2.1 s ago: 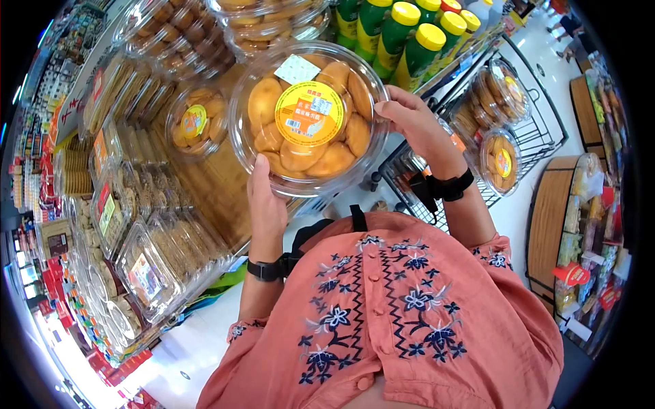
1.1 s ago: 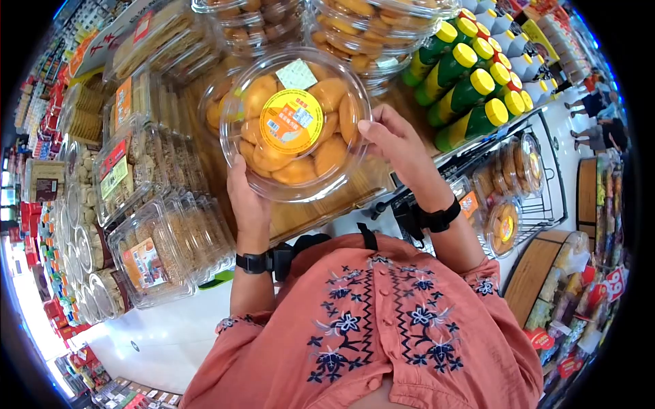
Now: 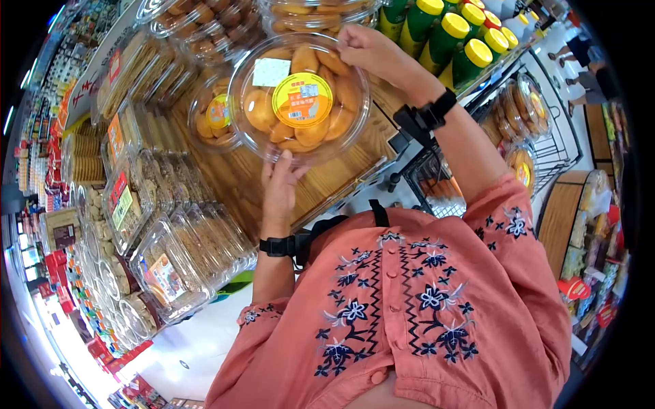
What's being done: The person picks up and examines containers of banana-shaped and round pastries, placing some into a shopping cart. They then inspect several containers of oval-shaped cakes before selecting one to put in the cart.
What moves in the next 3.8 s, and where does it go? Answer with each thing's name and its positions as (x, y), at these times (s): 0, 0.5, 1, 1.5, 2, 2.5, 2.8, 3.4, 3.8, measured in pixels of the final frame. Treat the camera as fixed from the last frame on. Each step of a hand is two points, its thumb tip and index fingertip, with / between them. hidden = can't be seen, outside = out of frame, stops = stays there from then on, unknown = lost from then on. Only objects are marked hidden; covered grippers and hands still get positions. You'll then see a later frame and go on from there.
round clear tub of oval cakes with yellow label and white sticker: (300, 99) (298, 100) (290, 105) (250, 118) (259, 111) (235, 105) (214, 108) (209, 113) (213, 98)
left hand: (286, 151)/(285, 135) (297, 155)/(296, 142) (281, 154)/(294, 142) (237, 150)/(233, 126) (230, 144)/(248, 122) (217, 147)/(232, 141) (202, 143)/(210, 140) (206, 139)/(215, 142) (206, 149)/(209, 152)
right hand: (342, 55)/(342, 53) (322, 46)/(324, 43) (315, 49)/(318, 46) (231, 62)/(272, 54) (236, 55)/(279, 58) (285, 89)/(285, 94) (256, 110)/(261, 109) (251, 100)/(254, 103) (258, 73)/(262, 78)

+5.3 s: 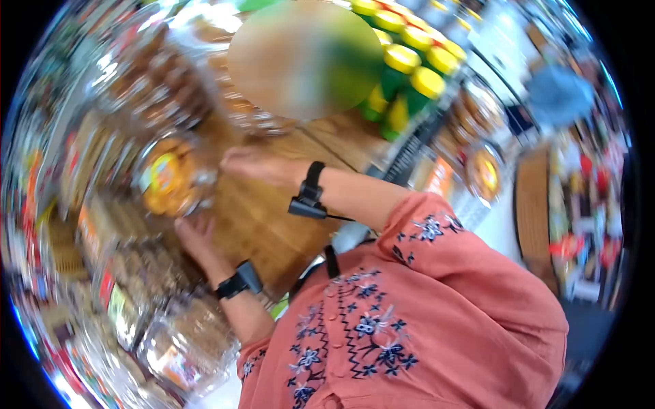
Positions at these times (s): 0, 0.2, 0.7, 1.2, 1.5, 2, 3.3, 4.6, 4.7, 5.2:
round clear tub of oval cakes with yellow label: (484, 174) (484, 174) (484, 174) (485, 174) (489, 176) (500, 183) (314, 200) (295, 202) (295, 203) (280, 220)
left hand: (178, 220)/(181, 216) (201, 224)/(201, 220) (328, 185)/(324, 178) (391, 186)/(388, 185) (397, 189)/(392, 189) (414, 181)/(408, 181) (248, 233)/(263, 205) (232, 234)/(239, 210) (232, 234)/(239, 210) (236, 235)/(256, 209)
right hand: (227, 166)/(224, 169) (310, 167)/(304, 175) (478, 197)/(470, 195) (480, 193)/(472, 190) (484, 195)/(480, 192) (503, 214)/(499, 206) (375, 186)/(359, 183) (357, 197)/(350, 195) (358, 196)/(354, 196) (355, 269)/(352, 255)

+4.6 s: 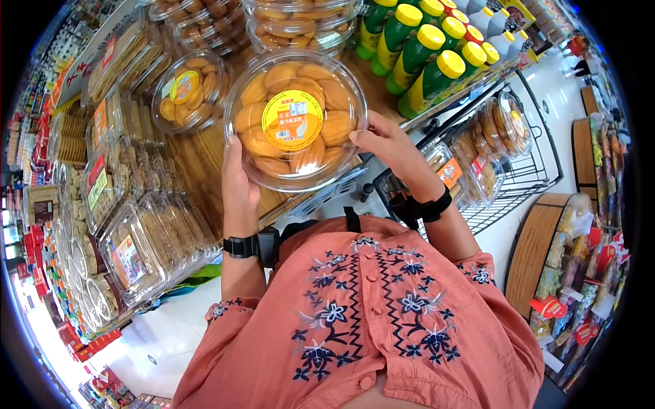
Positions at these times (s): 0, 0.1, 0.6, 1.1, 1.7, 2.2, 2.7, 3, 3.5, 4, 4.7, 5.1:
round clear tub of oval cakes with yellow label: (296, 120) (296, 120) (275, 114) (245, 126) (277, 115) (283, 106) (250, 102) (242, 106) (234, 108) (220, 110) stops
left hand: (231, 137)/(246, 123) (231, 137)/(246, 123) (234, 138)/(261, 124) (230, 149)/(248, 128) (223, 140)/(247, 125) (215, 137)/(224, 121) (169, 148)/(186, 115) (167, 157)/(181, 129) (180, 156)/(188, 138) (171, 152)/(190, 127) (184, 143)/(202, 122) unknown
right hand: (355, 135)/(350, 134) (356, 133)/(353, 135) (322, 166)/(324, 156) (293, 230)/(273, 197) (339, 132)/(329, 102) (343, 108)/(333, 93) (324, 96)/(310, 95) (317, 97)/(298, 102) (312, 93)/(292, 104) (306, 89)/(293, 88) (298, 97)/(294, 89) (299, 99)/(295, 90)

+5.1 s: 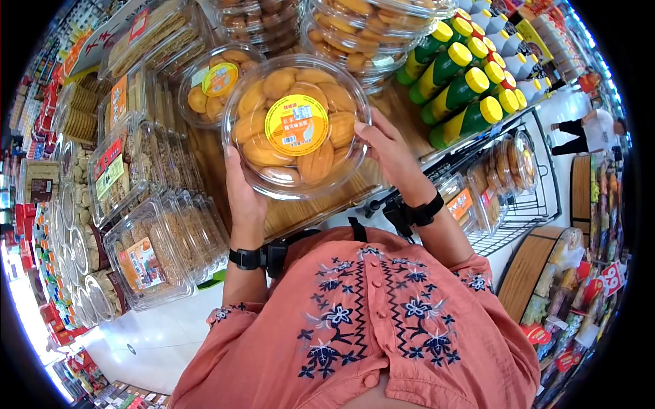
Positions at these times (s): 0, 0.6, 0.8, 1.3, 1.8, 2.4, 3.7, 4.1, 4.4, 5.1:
round clear tub of oval cakes with yellow label: (297, 126) (290, 132) (277, 120) (211, 69) (214, 76) stops
right hand: (360, 123)/(351, 111) (353, 135)/(341, 119) (338, 121)/(327, 109) (253, 56)/(250, 58) (249, 61)/(250, 64) (254, 60)/(260, 68) (419, 128)/(401, 132) (514, 182)/(505, 178) (527, 188)/(516, 188) (531, 183)/(525, 181)

